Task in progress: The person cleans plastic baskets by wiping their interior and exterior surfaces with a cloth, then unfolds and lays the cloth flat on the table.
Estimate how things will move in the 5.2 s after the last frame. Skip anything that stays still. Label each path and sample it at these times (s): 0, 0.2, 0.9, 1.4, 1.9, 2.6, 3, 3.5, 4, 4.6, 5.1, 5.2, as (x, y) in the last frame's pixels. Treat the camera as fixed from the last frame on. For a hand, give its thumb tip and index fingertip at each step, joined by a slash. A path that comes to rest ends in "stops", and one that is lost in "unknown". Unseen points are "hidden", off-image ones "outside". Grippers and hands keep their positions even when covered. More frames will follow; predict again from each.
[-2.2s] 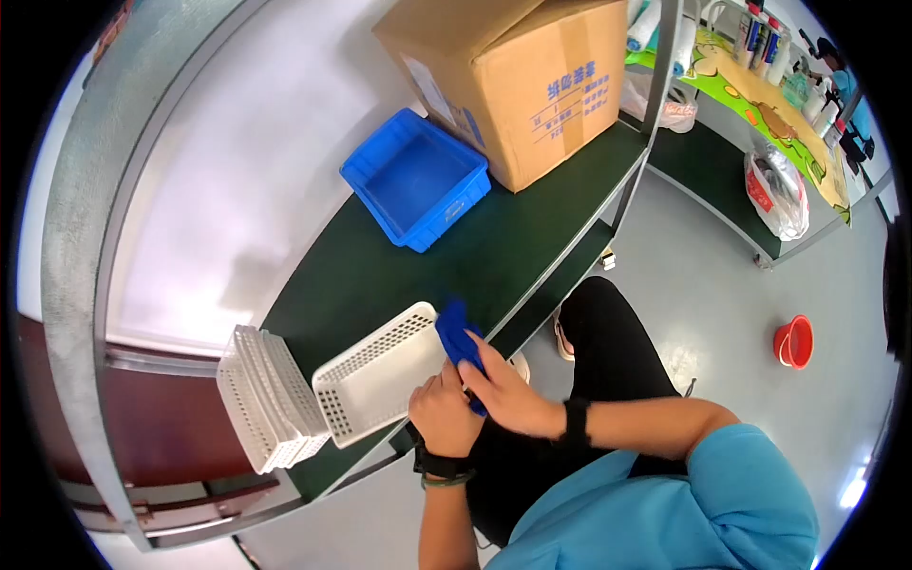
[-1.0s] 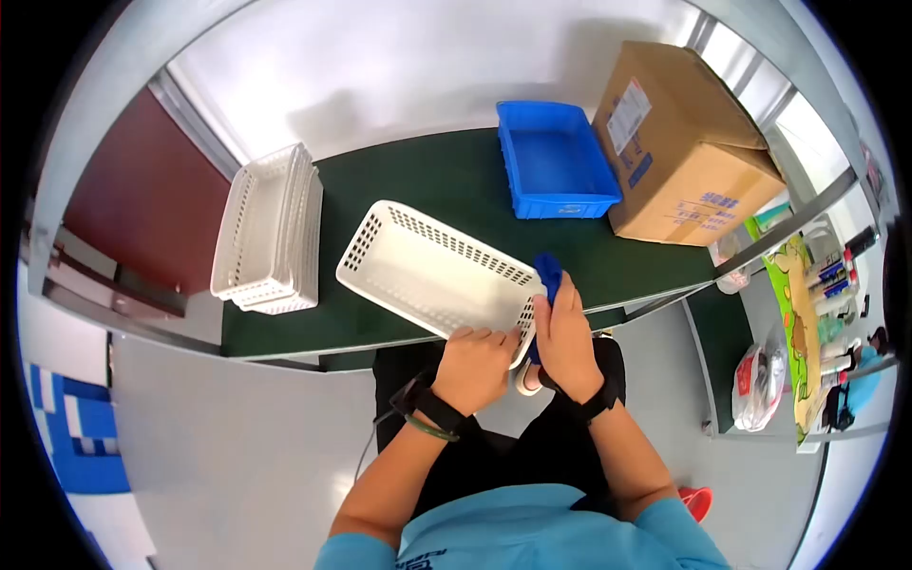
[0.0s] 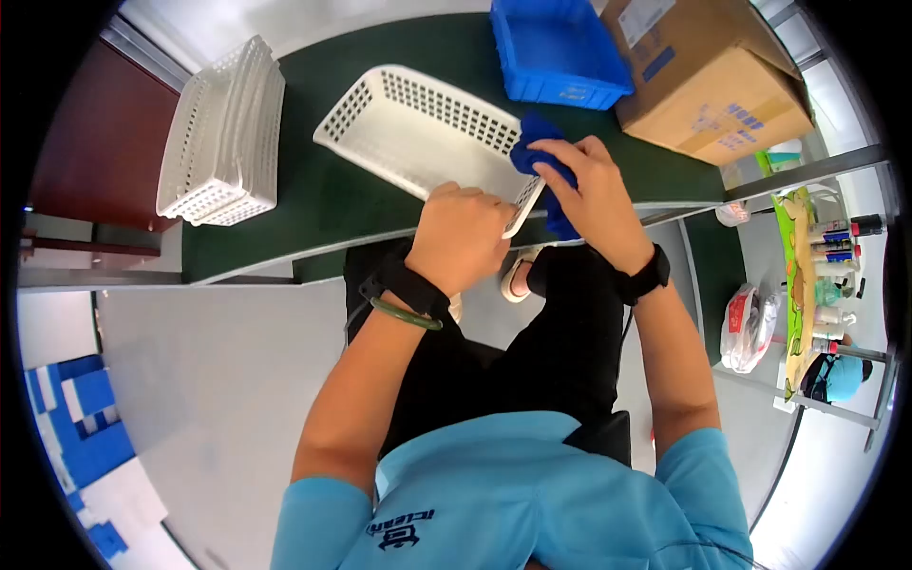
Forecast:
blue cleaning cloth: (546, 160) (541, 162) (522, 219) (508, 141) (518, 192) (518, 248) (506, 133) (509, 255) (497, 144) (491, 169) (540, 155) (567, 158)
white perforated plastic basket: (429, 147) (429, 139) (457, 127) (440, 148) (442, 146) (444, 154) (443, 162) (435, 159) (441, 157) (436, 160) (401, 169) (402, 167)
left hand: (501, 232)/(504, 220) (494, 235)/(500, 221) (456, 230)/(454, 216) (479, 247)/(472, 248) (500, 254)/(480, 249) (493, 268)/(476, 258) (501, 271)/(469, 269) (485, 279)/(469, 270) (495, 263)/(466, 265) (482, 276)/(455, 276) (391, 294)/(377, 261) (398, 279)/(377, 234)
right hand: (541, 170)/(538, 148) (539, 179)/(540, 156) (500, 184)/(535, 184) (479, 115)/(512, 121) (488, 153)/(518, 156) (496, 215)/(530, 212) (482, 91)/(494, 107) (489, 226)/(521, 227) (481, 107)/(495, 123) (476, 128)/(491, 137) (577, 106)/(547, 113) (614, 125)/(581, 123)

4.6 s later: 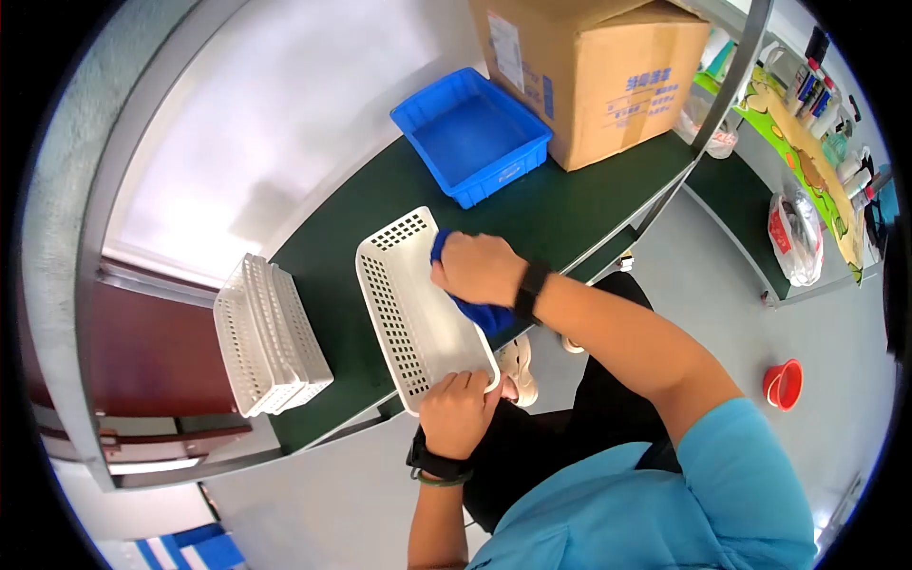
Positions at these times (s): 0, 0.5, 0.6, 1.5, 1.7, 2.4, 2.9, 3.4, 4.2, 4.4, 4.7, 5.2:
blue cleaning cloth: (470, 288) (499, 255) (520, 246) (478, 340) (483, 284) (497, 247) (507, 234) (516, 245) (494, 364) (506, 278) (494, 345) (525, 266)
white perforated plastic basket: (423, 308) (400, 330) (399, 330) (459, 326) (468, 340) (488, 353) (493, 356) (485, 357) (456, 336) (472, 348) (469, 342) (486, 364)
left hand: (502, 377)/(480, 387) (438, 421)/(415, 404) (437, 408)/(405, 387) (462, 405)/(458, 372) (483, 422)/(478, 391) (501, 434)/(500, 404) (510, 439)/(507, 409) (506, 445)/(504, 414) (482, 432)/(476, 403) (498, 442)/(492, 413) (490, 436)/(486, 407) (497, 455)/(501, 432)
right hand: (439, 265)/(457, 261) (504, 194)/(485, 217) (541, 190)/(514, 209) (479, 384)/(467, 354) (499, 320)/(490, 285) (503, 301)/(488, 253) (518, 281)/(507, 231) (517, 282)/(508, 227) (503, 397)/(479, 359) (513, 323)/(498, 272) (504, 386)/(485, 339) (524, 240)/(496, 210)

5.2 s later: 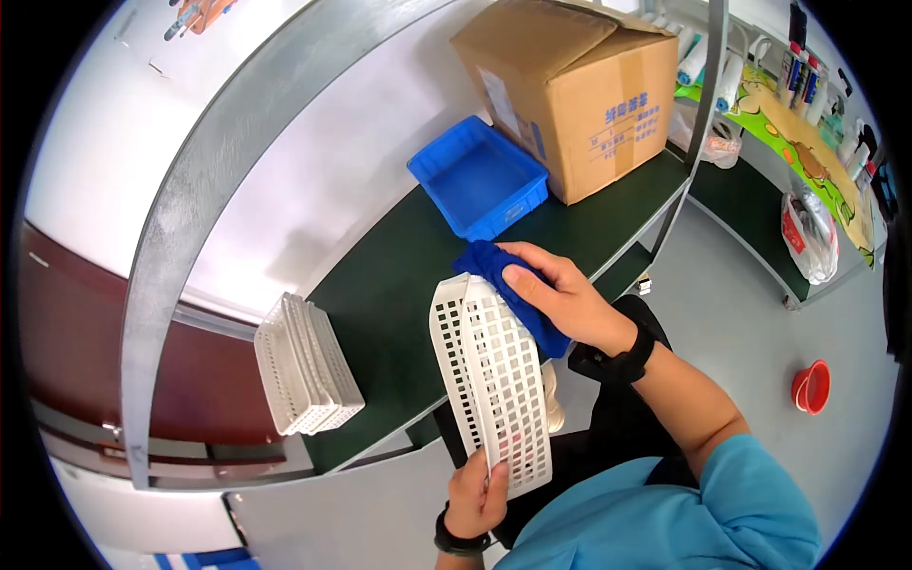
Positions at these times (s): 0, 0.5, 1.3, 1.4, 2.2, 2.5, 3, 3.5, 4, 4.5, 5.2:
blue cleaning cloth: (510, 292) (489, 320) (466, 371) (473, 394) (550, 337) (545, 349) (527, 336) (542, 293) (514, 333) (526, 330) (493, 350)
white perforated plastic basket: (490, 379) (479, 378) (433, 378) (418, 372) (441, 337) (435, 336) (438, 346) (430, 345) (429, 346) (424, 340) (425, 339)
left hand: (501, 458)/(504, 439) (486, 455)/(482, 431) (425, 448)/(424, 418) (428, 445)/(426, 416) (406, 388)/(412, 371) (491, 386)/(485, 349) (512, 378)/(516, 374) (507, 383)/(505, 377) (507, 383)/(507, 377) (494, 388)/(489, 382) (502, 396)/(502, 392)
right hand: (504, 271)/(486, 249) (496, 365)/(481, 328) (468, 413)/(451, 354) (474, 449)/(461, 377) (558, 298)/(534, 309) (550, 317)/(530, 322) (529, 322)/(514, 328) (552, 267)/(532, 268) (508, 328)/(510, 313) (520, 300)/(518, 303) (479, 341)/(490, 314)

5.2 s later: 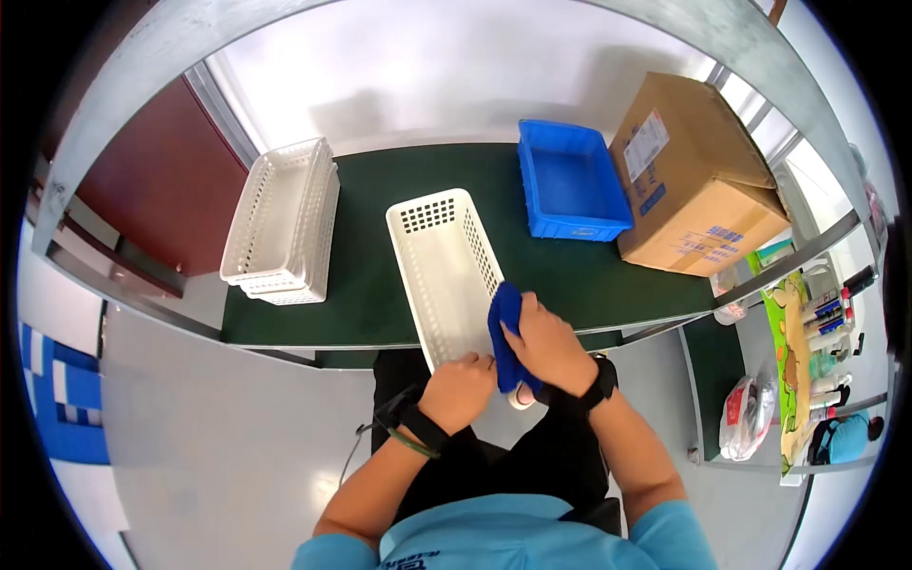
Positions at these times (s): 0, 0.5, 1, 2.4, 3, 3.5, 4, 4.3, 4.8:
blue cleaning cloth: (509, 335) (554, 316) (607, 385) (618, 392) (633, 338) (500, 360) (516, 355) (552, 276) (532, 321)
white perforated plastic basket: (450, 282) (455, 288) (572, 152) (589, 154) stops
white perforated plastic basket: (274, 214) (274, 214) (274, 214) (264, 207) (477, 268) (500, 306) (510, 311) (505, 319) (491, 295)
left hand: (485, 381)/(486, 376) (466, 391)/(478, 381) (594, 204)/(595, 196) (282, 243)/(270, 265) (450, 361)/(459, 366) (462, 372)/(480, 379) (472, 369)/(482, 382) (480, 374)/(490, 384) (475, 367)/(472, 386)
right hand: (504, 319)/(525, 302) (579, 274)/(558, 273) (640, 351)/(612, 337) (651, 363)/(627, 345) (651, 341)/(642, 304) (481, 406)/(489, 342) (501, 374)/(502, 326) (543, 267)/(548, 229) (511, 343)/(514, 298)

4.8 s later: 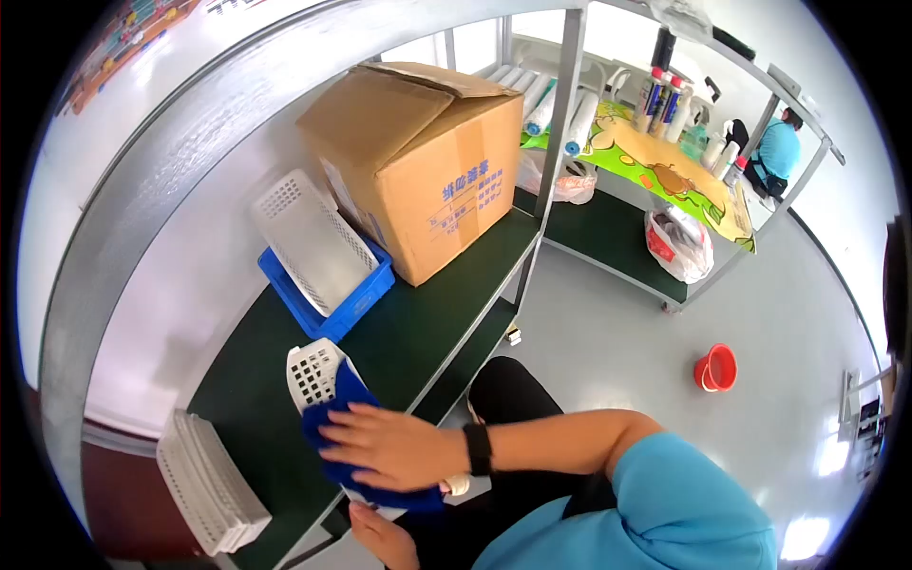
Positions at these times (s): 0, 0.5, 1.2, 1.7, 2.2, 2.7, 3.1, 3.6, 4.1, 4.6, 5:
blue cleaning cloth: (356, 439) (357, 441) (359, 455) (337, 428) (355, 400) (373, 400) (373, 488) (365, 490) (354, 465) (359, 455) (360, 476)
white perforated plastic basket: (346, 418) (346, 420) (347, 426) (340, 439) (332, 461) (322, 448) (317, 439) (313, 450) (315, 450) (315, 456) (310, 465)
left hand: (354, 502)/(377, 506) (349, 501)/(360, 499) (339, 498)/(356, 492) (345, 501)/(365, 498) (387, 490)/(384, 492) (381, 488)/(373, 498) (371, 490)/(361, 500) (365, 499)/(356, 506) (367, 510)/(355, 509) (366, 515)/(353, 508) (363, 528)/(352, 521)
right hand: (357, 468)/(327, 438) (361, 485)/(333, 454) (364, 497)/(332, 465) (334, 445)/(309, 410) (339, 394)/(328, 363) (370, 391)/(357, 366) (369, 483)/(352, 464) (370, 493)/(347, 475) (370, 496)/(346, 480) (374, 486)/(351, 470) (378, 498)/(352, 483)

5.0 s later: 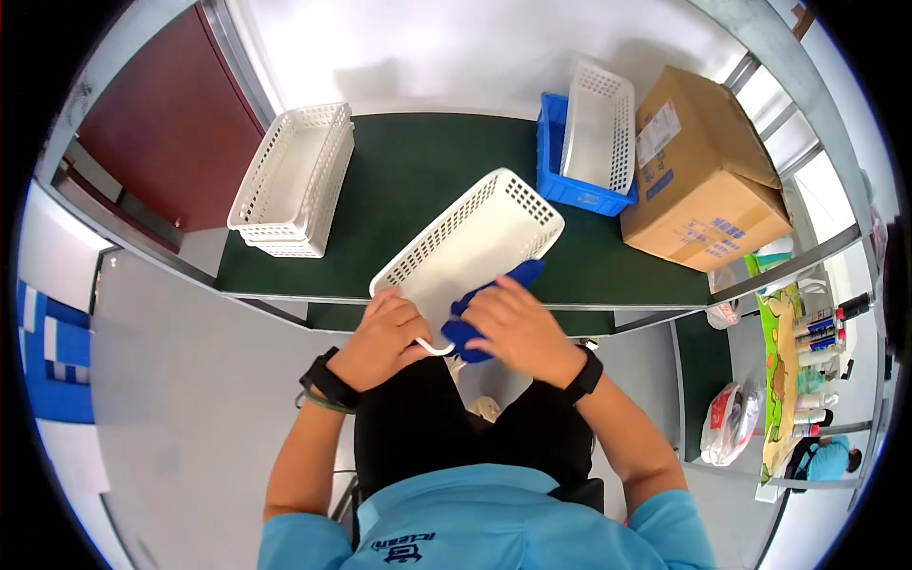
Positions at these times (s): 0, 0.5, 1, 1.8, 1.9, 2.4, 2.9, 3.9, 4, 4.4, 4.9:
blue cleaning cloth: (486, 309) (510, 293) (610, 263) (527, 270) (530, 292) (529, 258) (538, 316) (504, 291) (501, 278) (499, 225) (531, 298)
white perforated plastic basket: (467, 258) (433, 260) (430, 256) (431, 255) (431, 250) (435, 253) (431, 235) (444, 234) (447, 235) (477, 261) (493, 260)
left hand: (420, 347)/(423, 334) (464, 330)/(468, 275) (454, 302)/(455, 286) (493, 298)/(480, 292) (492, 296)/(479, 289) (500, 308)/(484, 297) (434, 305)/(434, 280) (499, 331)/(484, 327) (497, 330)/(483, 326) (488, 358)/(487, 357) (490, 362)/(484, 355)
right hand: (473, 339)/(472, 307) (503, 296)/(511, 272) (657, 250)/(648, 237) (515, 254)/(540, 242) (519, 271)/(544, 259) (517, 238)/(535, 202) (542, 265)/(534, 269) (497, 270)/(517, 257) (491, 256)/(511, 243) (490, 205)/(513, 203) (517, 289)/(546, 253)

